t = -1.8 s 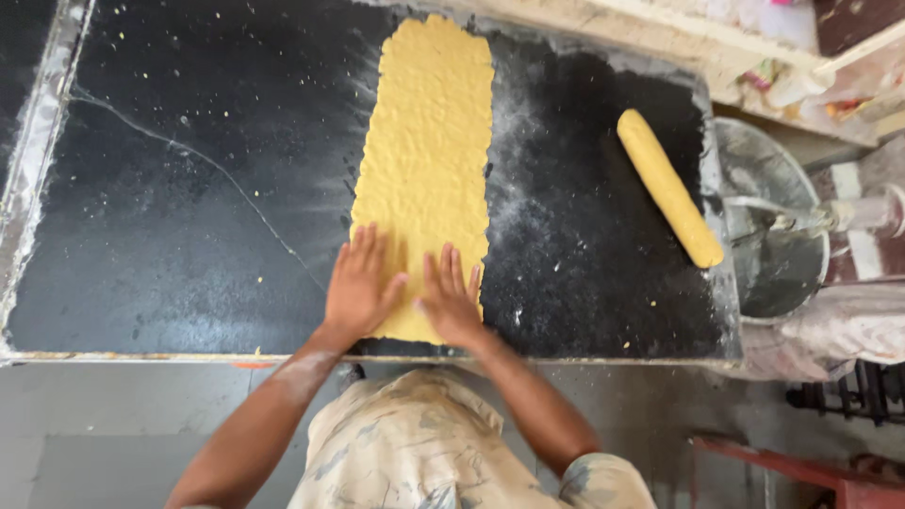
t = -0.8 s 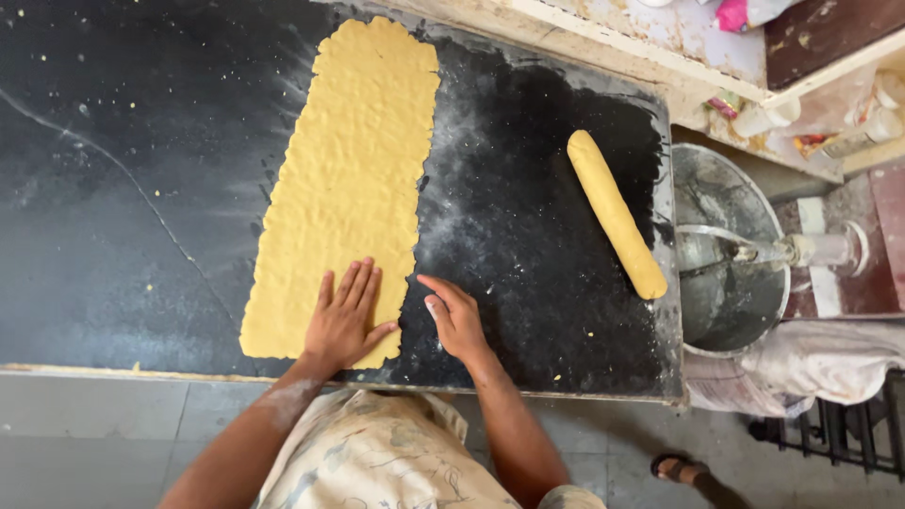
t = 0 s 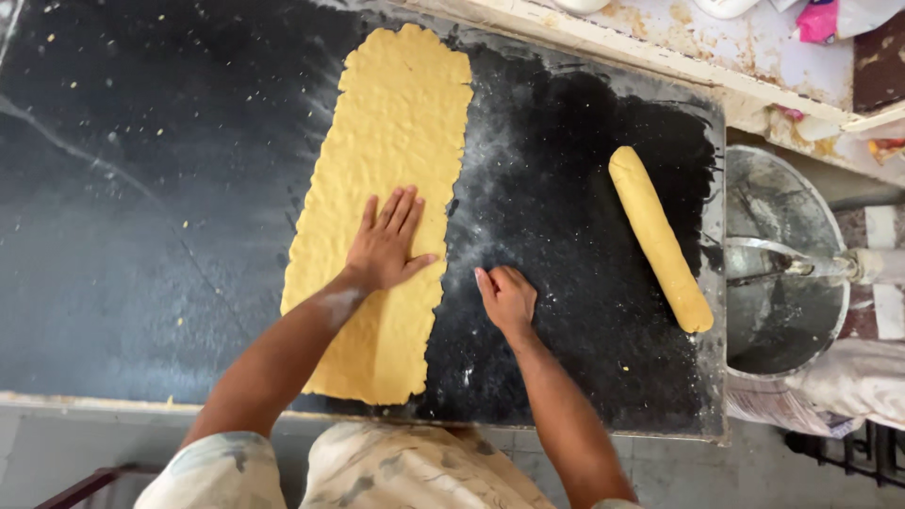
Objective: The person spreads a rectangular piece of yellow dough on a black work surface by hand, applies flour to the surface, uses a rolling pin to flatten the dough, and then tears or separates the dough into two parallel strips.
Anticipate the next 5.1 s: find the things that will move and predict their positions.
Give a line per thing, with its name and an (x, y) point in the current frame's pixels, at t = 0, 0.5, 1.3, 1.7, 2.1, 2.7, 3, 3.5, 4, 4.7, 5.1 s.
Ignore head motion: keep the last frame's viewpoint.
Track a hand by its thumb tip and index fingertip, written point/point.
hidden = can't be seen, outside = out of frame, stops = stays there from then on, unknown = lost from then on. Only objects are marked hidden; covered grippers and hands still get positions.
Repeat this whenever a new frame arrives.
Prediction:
left hand: (434, 253)/(415, 194) (454, 177)/(437, 129) (471, 89)/(452, 42) (469, 164)/(465, 105) (456, 236)/(458, 183) (440, 285)/(440, 232) (440, 322)/(433, 273) (436, 352)/(422, 299) (304, 390)/(290, 364) outside outside
right hand: (477, 270)/(493, 287) (472, 270)/(486, 287) (488, 270)/(491, 279) (487, 273)/(491, 283) (484, 263)/(488, 272) (485, 270)/(488, 278) (488, 267)/(490, 276) (487, 264)/(485, 264) (434, 295)/(435, 288) outside/(101, 505) outside

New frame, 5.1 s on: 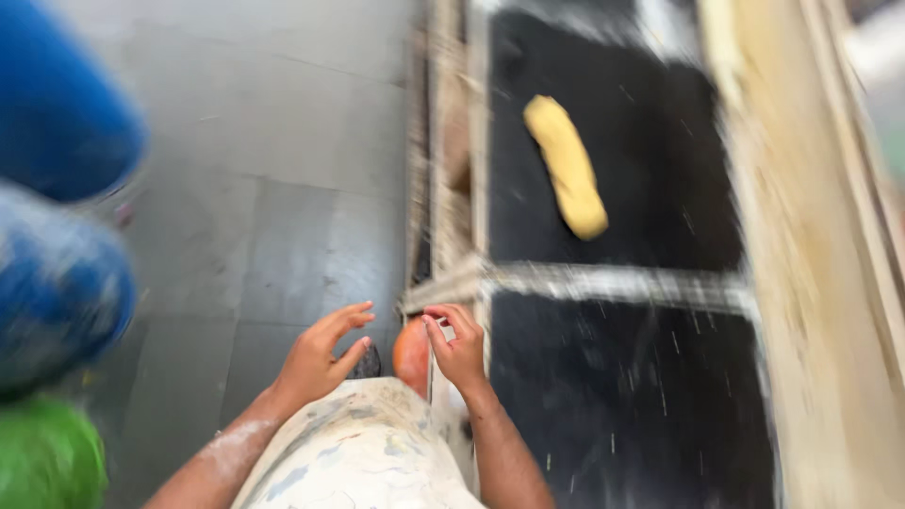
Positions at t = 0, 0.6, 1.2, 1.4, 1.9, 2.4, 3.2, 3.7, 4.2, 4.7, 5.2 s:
left hand: (364, 343)/(368, 319) outside outside outside outside outside (774, 466)/(797, 417) (804, 453)/(813, 405) (839, 438)/(841, 410) (838, 425)/(836, 400) (822, 407)/(821, 397)
right hand: (427, 319)/(428, 311) (149, 490)/(148, 468) outside outside outside outside outside outside outside outside outside

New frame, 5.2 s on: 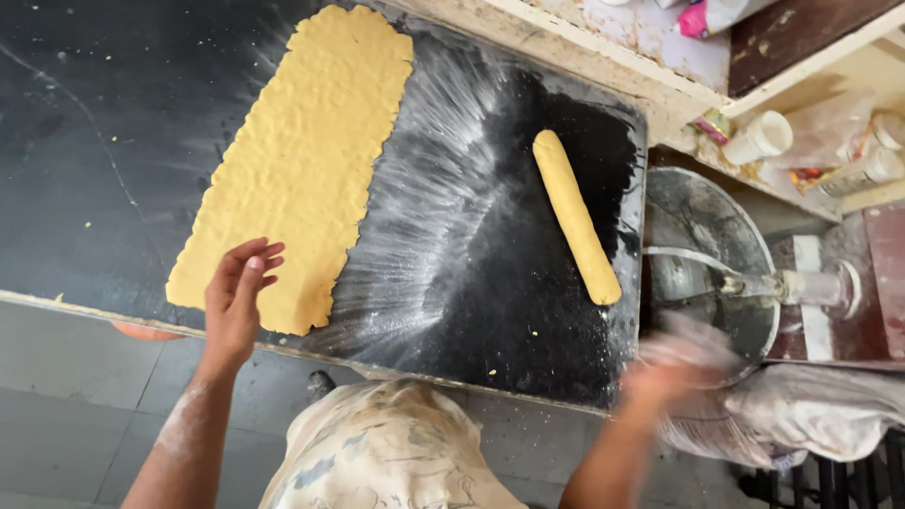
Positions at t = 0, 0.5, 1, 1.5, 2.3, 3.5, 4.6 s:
yellow dough log: (575, 218) (575, 218) (575, 218) (553, 218) (514, 235) (412, 186) (409, 192)
left hand: (256, 260)/(264, 242) (214, 287)/(226, 269) (287, 292)/(297, 279) (469, 294)/(472, 279) (486, 183)/(521, 177) (399, 234)/(372, 194) (407, 277)/(380, 238)
right hand: (614, 346)/(603, 340) (784, 264)/(789, 238) (488, 272)/(497, 255) (568, 232)/(592, 218) (518, 252)/(560, 217) (439, 216)/(457, 188) (401, 85)/(414, 18)

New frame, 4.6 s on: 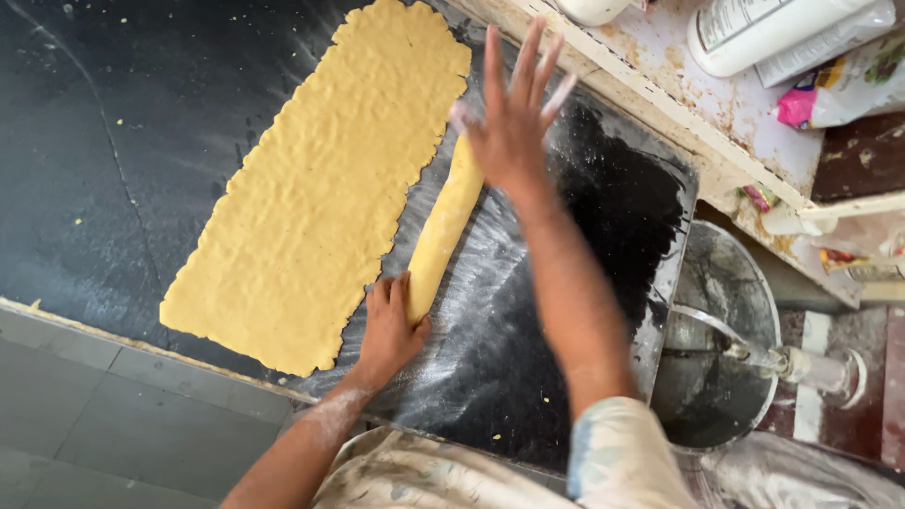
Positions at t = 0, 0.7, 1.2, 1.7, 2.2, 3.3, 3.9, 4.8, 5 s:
yellow dough log: (444, 226) (444, 232) (433, 261) (440, 250) (433, 259) (422, 281) (433, 270) (431, 274) (438, 276)
left hand: (423, 318)/(403, 271) (424, 332)/(399, 286) (394, 376)/(354, 307) (396, 370)/(348, 297) (387, 375)/(333, 302) (384, 385)/(337, 299) (378, 386)/(337, 303) (375, 385)/(333, 300) (371, 390)/(342, 306)
right hand: (464, 115)/(498, 46) (409, 188)/(426, 147) (428, 205)/(457, 158) (366, 280)/(397, 228) (404, 243)/(417, 206) (423, 226)/(463, 158) (367, 284)/(411, 239) (363, 293)/(405, 248) (381, 295)/(408, 257)

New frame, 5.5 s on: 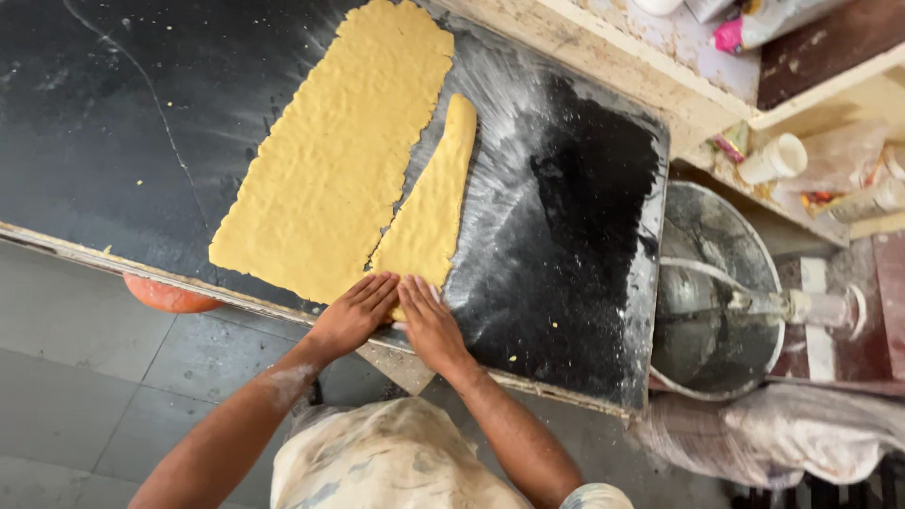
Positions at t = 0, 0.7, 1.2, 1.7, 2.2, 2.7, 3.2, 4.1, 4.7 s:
left hand: (386, 316)/(395, 282) (348, 262)/(338, 210) (347, 257)/(338, 203) (345, 253)/(338, 204) (344, 247)/(341, 203) (344, 246)/(342, 202) (343, 248)/(341, 204) (427, 322)/(434, 274) (451, 337)/(454, 280)
right hand: (401, 324)/(402, 285) (374, 317)/(405, 282) (371, 293)/(396, 271) (366, 264)/(390, 235) (350, 246)/(377, 215) (322, 277)/(361, 246) (340, 290)/(380, 251) (489, 319)/(500, 297) (475, 321)/(514, 295)

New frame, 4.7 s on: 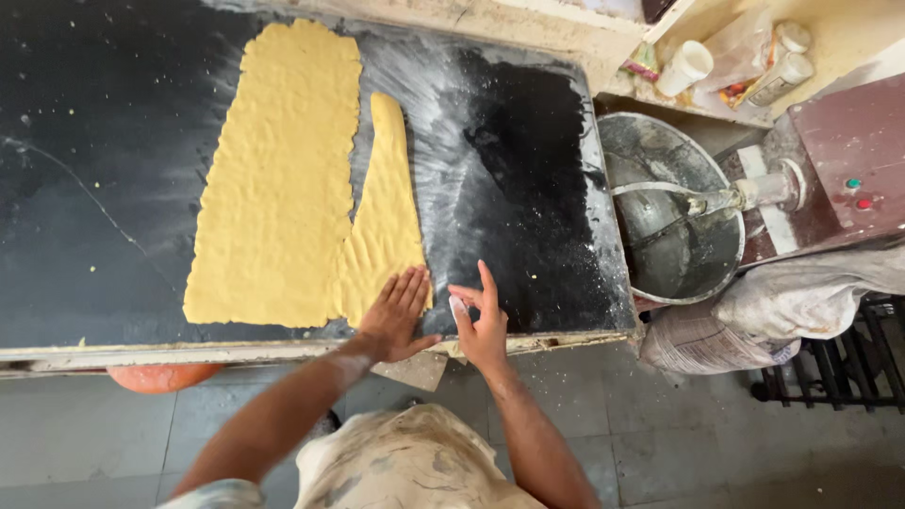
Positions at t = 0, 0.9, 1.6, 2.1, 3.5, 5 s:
yellow dough log: (386, 215) (392, 217) (397, 200) (395, 207) (393, 219) (396, 206)
left hand: (442, 320)/(427, 268) (404, 334)/(409, 294) (417, 306)/(403, 269) (427, 265)/(404, 234) (417, 213)/(399, 185) (422, 150)/(405, 125)
right hand: (457, 295)/(483, 259) (422, 292)/(429, 266) (406, 282)/(411, 252) (395, 268)/(403, 241) (381, 213)/(390, 194) (383, 145)/(396, 129)

